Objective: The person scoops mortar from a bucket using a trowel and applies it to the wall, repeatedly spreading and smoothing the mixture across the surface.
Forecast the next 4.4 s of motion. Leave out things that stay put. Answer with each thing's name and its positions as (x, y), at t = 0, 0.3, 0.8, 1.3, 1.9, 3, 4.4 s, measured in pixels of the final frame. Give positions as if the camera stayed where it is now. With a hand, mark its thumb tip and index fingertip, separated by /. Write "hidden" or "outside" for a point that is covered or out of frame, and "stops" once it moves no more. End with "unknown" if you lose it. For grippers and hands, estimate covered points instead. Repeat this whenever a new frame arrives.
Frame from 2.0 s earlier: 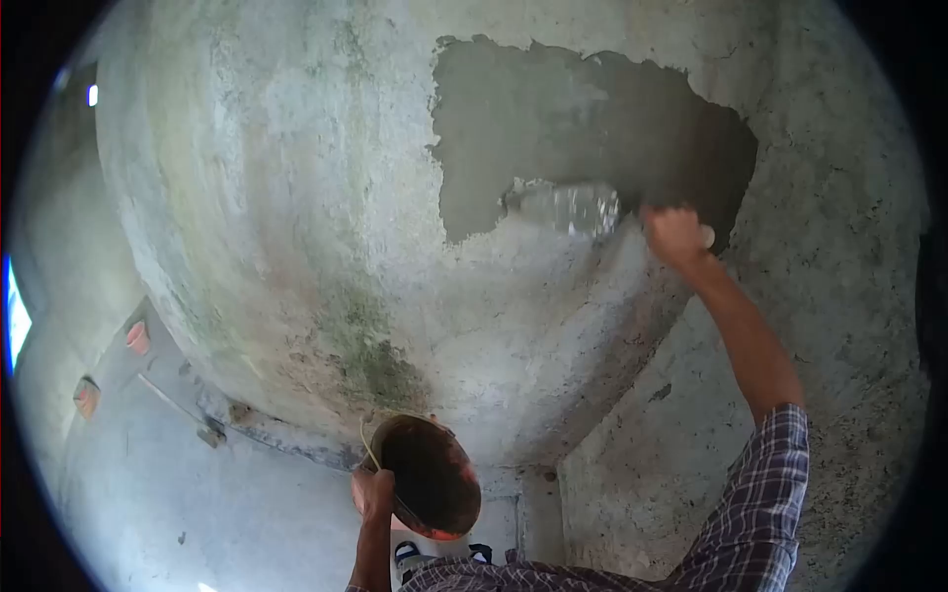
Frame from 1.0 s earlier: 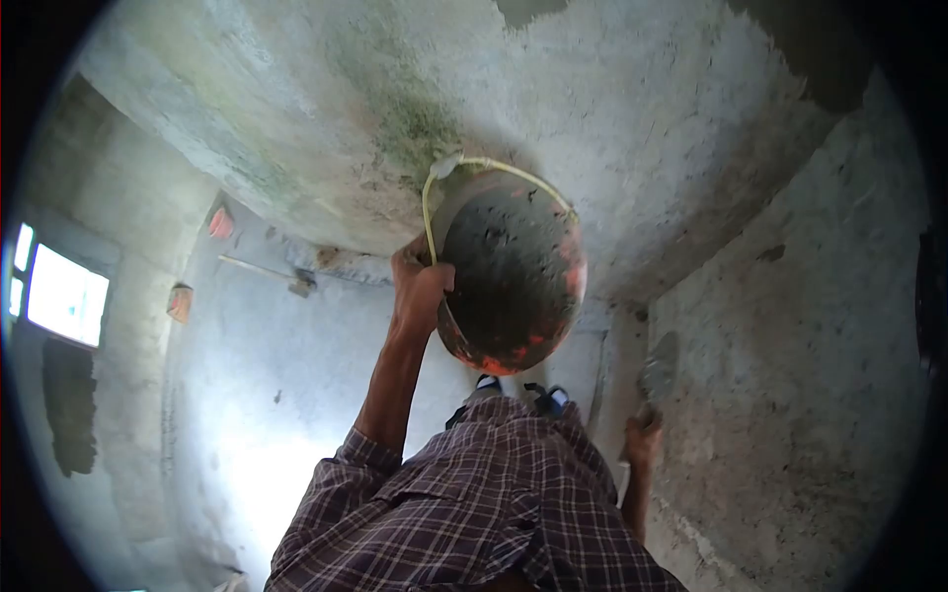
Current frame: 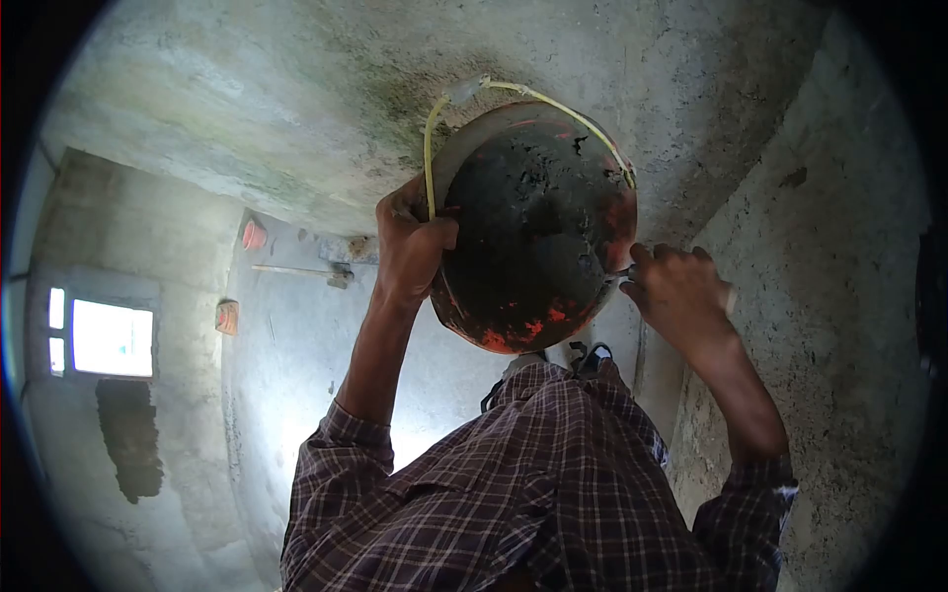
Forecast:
orange mortar bucket: (533, 229) (542, 228) (535, 230) (528, 243) (543, 238) (492, 256) (432, 265)
metal trowel with wooden handle: (575, 263) (573, 243) (525, 289) (511, 288) (535, 282) (594, 153) outside
left hand: (449, 226)/(461, 181) (463, 233)/(472, 179) (471, 252)/(472, 177) (459, 268)/(462, 218) (474, 265)/(486, 216) (446, 268)/(444, 236) (400, 276)/(402, 252)
right hand: (636, 288)/(648, 259) (626, 269)/(629, 255) (577, 318)/(581, 301) (550, 313)/(561, 306) (568, 296)/(571, 279) (644, 278)/(649, 240) outside

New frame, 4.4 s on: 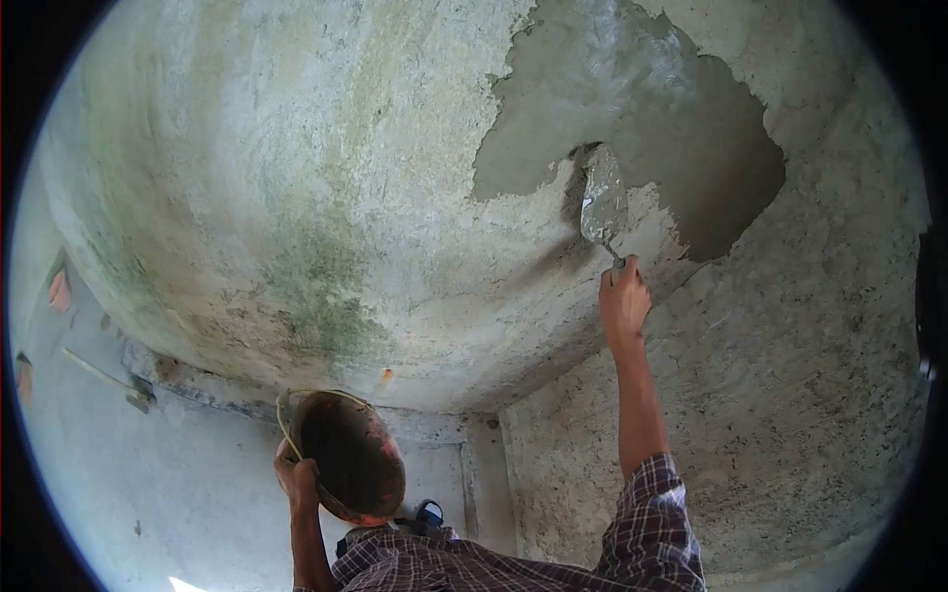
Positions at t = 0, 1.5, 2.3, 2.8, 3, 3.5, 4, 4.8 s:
orange mortar bucket: (348, 456) (382, 443) (377, 453) (384, 459) (385, 462) (381, 454) (383, 456) (400, 460)
metal trowel with wooden handle: (603, 204) (578, 210) (626, 206) (573, 226) (577, 257) (583, 208) (608, 207) (605, 288)
left hand: (313, 466)/(306, 436) (349, 455)/(341, 426) (343, 464)/(335, 437) (351, 469)/(343, 441) (349, 468)/(341, 444) (345, 466)/(339, 443) (347, 467)/(339, 439) (363, 469)/(355, 439)
right hand: (607, 271)/(625, 263) (632, 263)/(631, 247) (647, 272)/(633, 289) (608, 271)/(616, 257) (621, 291)/(628, 278) (626, 242)/(631, 232) (646, 257)/(650, 248) (633, 317)/(640, 310)

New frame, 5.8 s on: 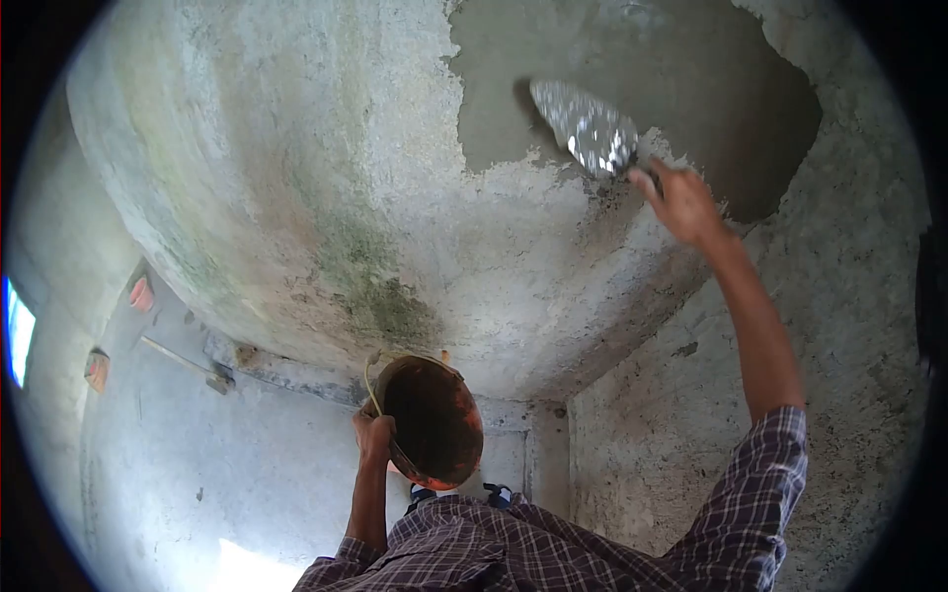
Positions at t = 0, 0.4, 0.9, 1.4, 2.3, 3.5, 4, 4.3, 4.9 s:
orange mortar bucket: (428, 420) (434, 410) (458, 396) (450, 406) (421, 420) (426, 427) (427, 421) (423, 425) (436, 420)
metal trowel with wooden handle: (592, 133) (550, 187) (560, 121) (659, 240) (551, 140) (623, 219) (555, 235) (565, 138) (580, 163)
left hand: (389, 426)/(390, 402) (399, 412)/(399, 389) (421, 397)/(417, 377) (418, 408)/(412, 385) (393, 427)/(385, 404) (399, 429)/(399, 410) (395, 426)/(390, 402) (395, 430)/(390, 409) (403, 423)/(397, 407)
right hand: (636, 173)/(649, 167) (587, 220)/(606, 221) (606, 153)/(628, 149) (686, 274)/(702, 262) (606, 174)/(618, 176) (665, 257)/(674, 246) (584, 262)/(599, 268) (615, 173)/(626, 179) (629, 200)/(638, 196)

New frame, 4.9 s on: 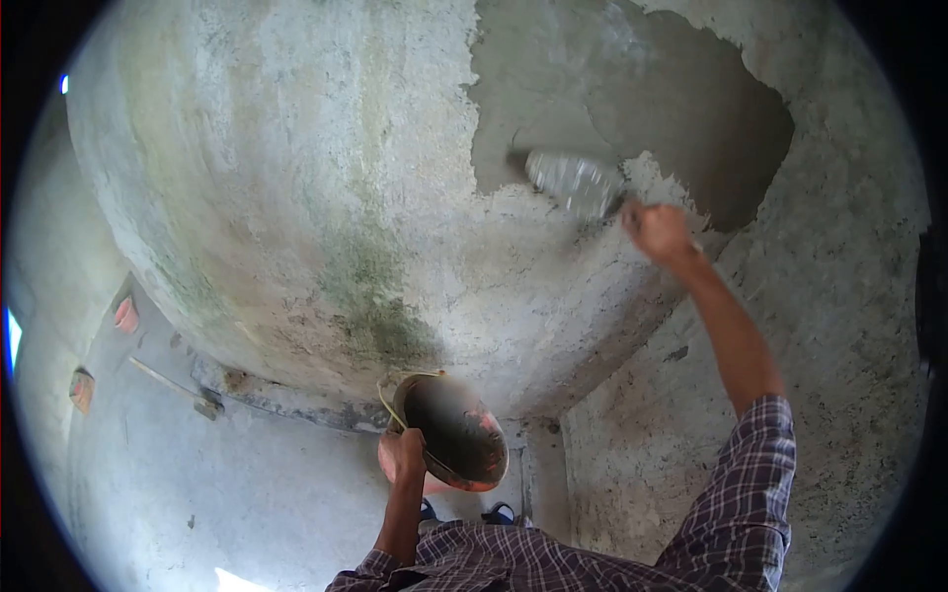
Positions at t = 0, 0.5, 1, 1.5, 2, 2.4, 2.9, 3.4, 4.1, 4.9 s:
orange mortar bucket: (447, 434) (452, 431) (469, 429) (467, 423) (455, 421) (440, 419) (486, 406) (507, 400) (497, 387) (456, 374)
metal trowel with wooden handle: (581, 185) (594, 218) (601, 221) (566, 157) (532, 130) (496, 282) (492, 436) (542, 463) (519, 419) (532, 393)
left hand: (415, 439)/(407, 424) (418, 435)/(412, 419) (437, 432)/(429, 417) (432, 425)/(424, 411) (427, 426)/(421, 409) (414, 420)/(411, 405) (448, 404)/(444, 377) (472, 402)/(470, 376) (452, 399)/(442, 363) (408, 381)/(397, 331)
right hand: (626, 217)/(633, 213) (639, 239)/(645, 241) (633, 246)/(642, 253) (601, 187)/(606, 197) (577, 157)/(588, 166) (525, 312)/(539, 323) (536, 459)/(541, 472) (574, 485)/(582, 493) (563, 457)/(567, 438) (598, 407)/(586, 391)

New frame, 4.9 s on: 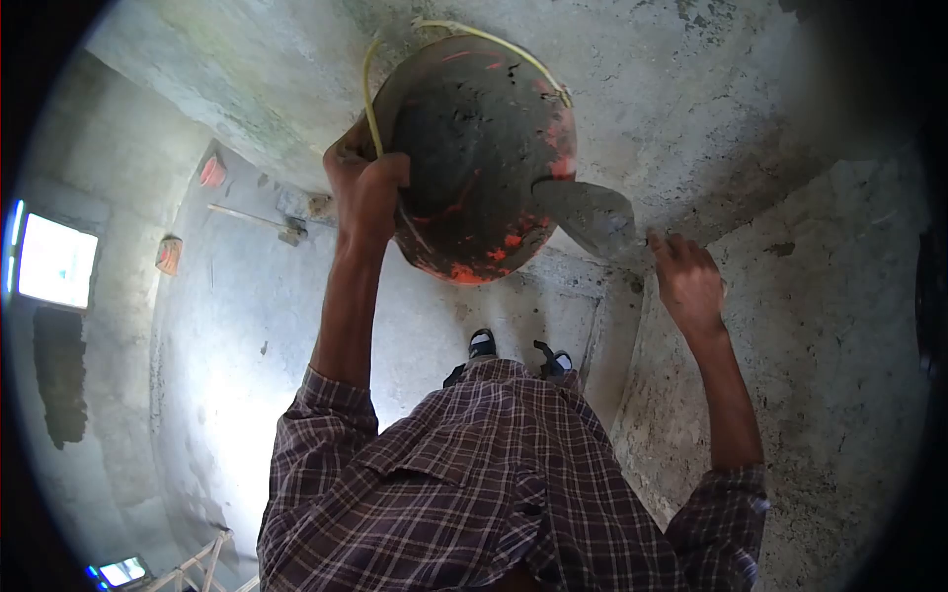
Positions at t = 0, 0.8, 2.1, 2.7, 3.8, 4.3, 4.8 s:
orange mortar bucket: (471, 158) (486, 206) (493, 231) (500, 259) (452, 316) (465, 306) (461, 278)
metal trowel with wooden handle: (592, 218) (530, 203) (556, 209) (770, 200) (844, 151) (836, 132) (812, 135)
left hand: (401, 158)/(400, 104) (420, 196)/(433, 159) (443, 219)/(449, 182) (445, 242)/(445, 232) (401, 322)/(398, 309) (408, 313)/(415, 311) (398, 268)/(400, 274)
right hand: (671, 262)/(660, 234) (574, 282)/(576, 248) (576, 303)/(589, 267) (755, 296)/(747, 269) (815, 201)/(824, 199) (804, 159)/(807, 162) (786, 182)/(789, 182)

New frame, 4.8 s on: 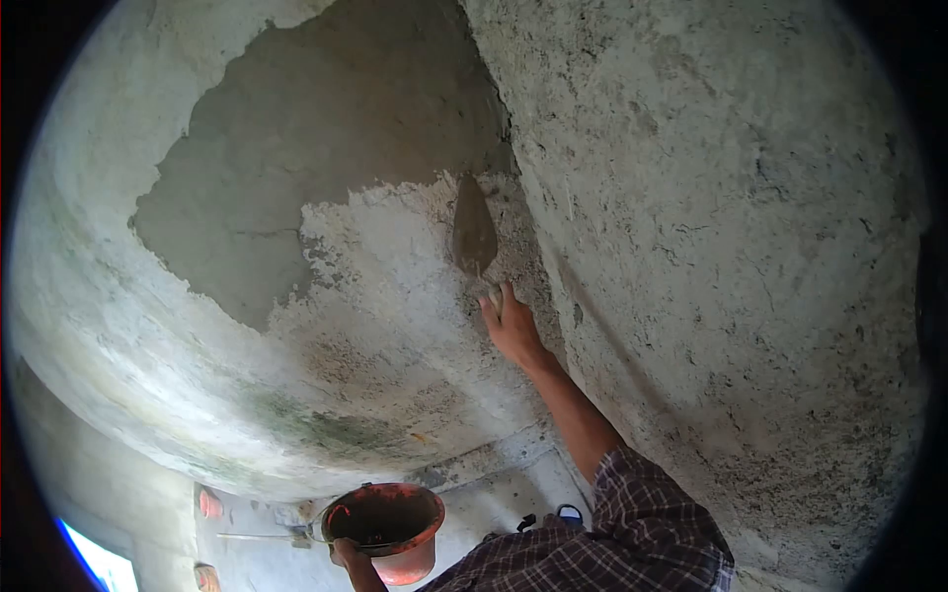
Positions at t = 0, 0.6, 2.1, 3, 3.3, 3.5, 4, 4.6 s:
orange mortar bucket: (385, 527) (392, 533) (386, 529) (412, 520) (414, 519) stops
metal trowel with wooden handle: (474, 232) (486, 187) (394, 284) (385, 219) (354, 228) (379, 251) (362, 230) (369, 208)
left hand: (338, 541)/(341, 544) (350, 547)/(352, 547) (360, 546)/(349, 529) (391, 539)/(384, 526) (392, 538)/(389, 526) (395, 532)/(393, 522) (394, 531)/(392, 522) (388, 528)/(385, 517)
right hand: (485, 300)/(500, 287) (474, 256)/(489, 250) (449, 317)/(453, 302) (440, 244)/(450, 220) (378, 241)/(401, 222) (415, 262)/(435, 241) (402, 244)/(420, 222) (405, 234)/(426, 217)

